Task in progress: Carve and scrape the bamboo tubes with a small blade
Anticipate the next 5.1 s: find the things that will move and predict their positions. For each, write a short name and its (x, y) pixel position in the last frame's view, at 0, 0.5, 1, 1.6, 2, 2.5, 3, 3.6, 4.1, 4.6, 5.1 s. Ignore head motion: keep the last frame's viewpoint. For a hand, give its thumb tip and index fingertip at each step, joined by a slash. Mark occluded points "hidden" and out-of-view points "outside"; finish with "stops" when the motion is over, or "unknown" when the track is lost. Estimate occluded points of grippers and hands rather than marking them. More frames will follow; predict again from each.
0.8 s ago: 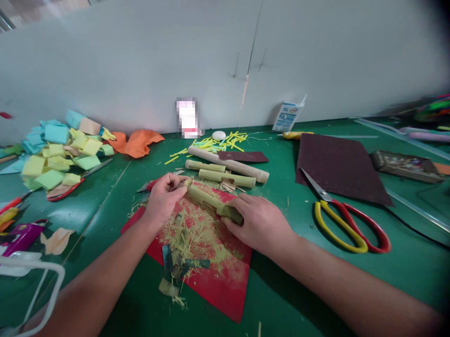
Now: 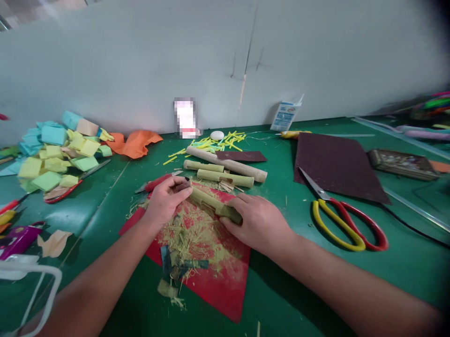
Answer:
small folded piece of dark sandpaper: (181, 186) (182, 185) (179, 193) (178, 186) (177, 185) (182, 189) (175, 187) (175, 186) (175, 187) (188, 196) (203, 206)
left hand: (193, 189)/(189, 186) (191, 187)/(188, 178) (189, 191)/(189, 193) (188, 187)/(187, 183) (187, 186)/(183, 181) (189, 194)/(191, 181) (188, 186)/(185, 186) (184, 187)/(185, 176) (185, 186)/(185, 181) (199, 198)/(195, 192) (210, 209)/(212, 197)
right hand: (225, 217)/(230, 212) (225, 217)/(229, 211) (225, 218)/(230, 212) (225, 218)/(229, 212) (224, 218)/(228, 212) (225, 218)/(229, 212) (226, 217)/(229, 210) (226, 217)/(230, 211) (225, 216)/(230, 211) (218, 215)/(225, 206) (220, 215)/(217, 215)

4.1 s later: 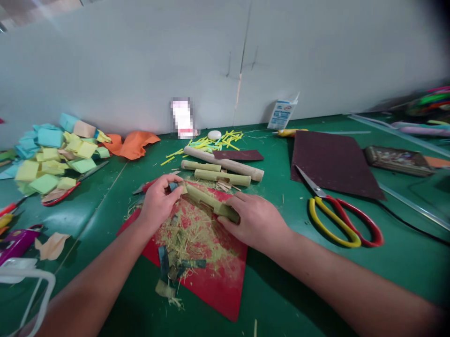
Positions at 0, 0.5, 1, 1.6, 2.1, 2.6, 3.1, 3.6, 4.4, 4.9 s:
small folded piece of dark sandpaper: (172, 187) (185, 196) (199, 206) (212, 212) (208, 212) (182, 196) (183, 191) (183, 195) (187, 195) hidden
left hand: (182, 186)/(182, 181) (195, 197)/(192, 192) (206, 208)/(208, 197) (208, 212)/(211, 212) (210, 213)/(214, 210) (186, 186)/(187, 185) (192, 195)/(189, 182) (194, 196)/(194, 186) (196, 193)/(200, 186) (201, 196)/(206, 194)
right hand: (222, 216)/(227, 210) (214, 214)/(222, 205) (216, 215)/(214, 214) (220, 216)/(219, 222) (218, 215)/(221, 225) (225, 210)/(232, 202) (232, 212)/(233, 206) (223, 217)/(224, 207) (220, 223)/(219, 209) (219, 225)/(216, 210)

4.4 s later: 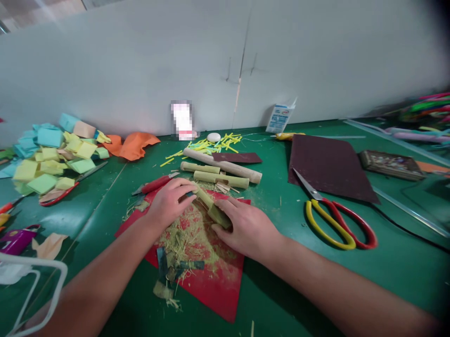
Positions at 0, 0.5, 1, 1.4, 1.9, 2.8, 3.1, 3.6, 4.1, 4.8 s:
notched green bamboo tube: (212, 208) (210, 209) (213, 213) (209, 207) (209, 209) (212, 213) (210, 208) (211, 212) (216, 217) (216, 219)
left hand: (195, 194)/(199, 188) (200, 198)/(205, 196) (202, 200)/(205, 201) (200, 197)/(204, 198) (197, 197)/(203, 195) (203, 203)/(209, 202) (200, 201)/(206, 200) (203, 206)/(210, 205) (203, 208)/(212, 209) (201, 203)/(209, 202)
right hand: (218, 224)/(217, 211) (217, 227)/(215, 212) (217, 225)/(220, 218) (217, 225)/(220, 218) (217, 226)/(223, 219) stops

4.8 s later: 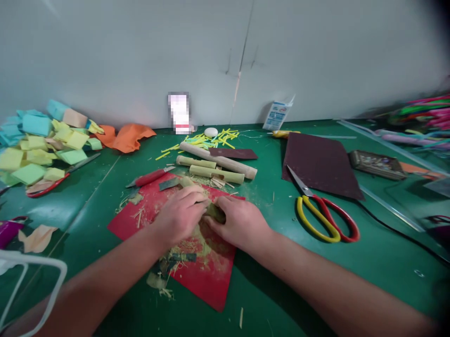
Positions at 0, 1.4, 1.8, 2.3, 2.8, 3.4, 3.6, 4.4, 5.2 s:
notched green bamboo tube: (212, 211) (211, 211) (204, 206) (208, 210) (199, 199) (200, 201) (199, 200) (201, 202) (207, 209)
left hand: (197, 195)/(206, 194) (201, 199)/(207, 197) (196, 196)/(202, 193) (196, 198)/(203, 198) (182, 185)/(189, 182) (192, 193)/(199, 193) stops

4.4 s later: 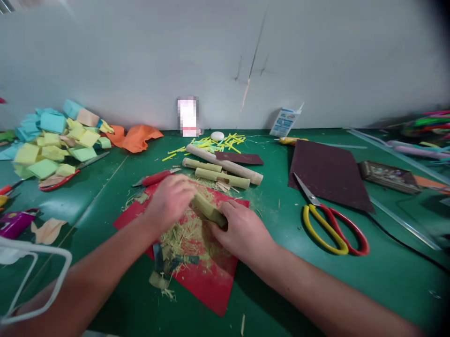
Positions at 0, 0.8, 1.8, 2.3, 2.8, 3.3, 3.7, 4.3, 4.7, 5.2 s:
notched green bamboo tube: (205, 207) (211, 214) (203, 203) (205, 207) (204, 204) (218, 218) (204, 206) (204, 204) (215, 215) (203, 203)
left hand: (196, 199)/(203, 199) (197, 199)/(204, 198) (194, 193)/(200, 193) (194, 195)/(202, 192) (199, 199)/(207, 198) (204, 211)/(211, 209) (200, 202)/(207, 201) (203, 202)/(208, 204) (205, 211)/(210, 213) (199, 197)/(204, 197)
right hand: (214, 223)/(220, 222) (215, 222)/(222, 222) (215, 223)/(224, 222) (216, 222)/(221, 221) (217, 220)/(224, 221) (217, 222)/(224, 222) (217, 223)/(223, 221) (215, 222)/(213, 195) (217, 225)/(213, 196) (215, 224)/(222, 222)

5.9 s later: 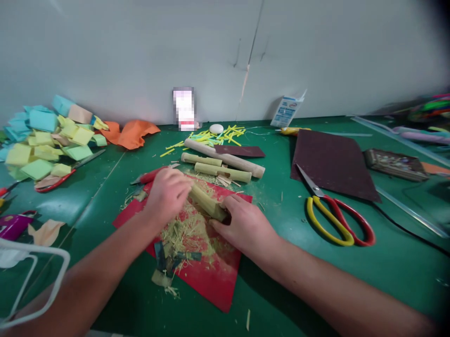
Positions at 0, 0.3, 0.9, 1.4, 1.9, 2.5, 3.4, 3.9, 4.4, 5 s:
notched green bamboo tube: (204, 201) (204, 201) (205, 201) (204, 198) (219, 205) (202, 196) (205, 201) (214, 205) (204, 201) (213, 204)
left hand: (197, 193)/(203, 193) (199, 194)/(205, 193) (192, 187)/(198, 185) (197, 191)/(201, 191) (208, 202)/(214, 201) (191, 186)/(196, 187) (201, 196)/(209, 192) (203, 201)/(211, 198) (201, 197)/(209, 196) (212, 208)/(221, 203)
right hand: (217, 221)/(225, 219) (216, 220)/(225, 218) (221, 216)/(227, 216) (220, 213)/(227, 213) (222, 213)/(224, 212) (218, 214)/(227, 213) (214, 214)/(223, 211) (221, 212)/(227, 211) (218, 214)/(227, 213) (217, 213)/(227, 213)

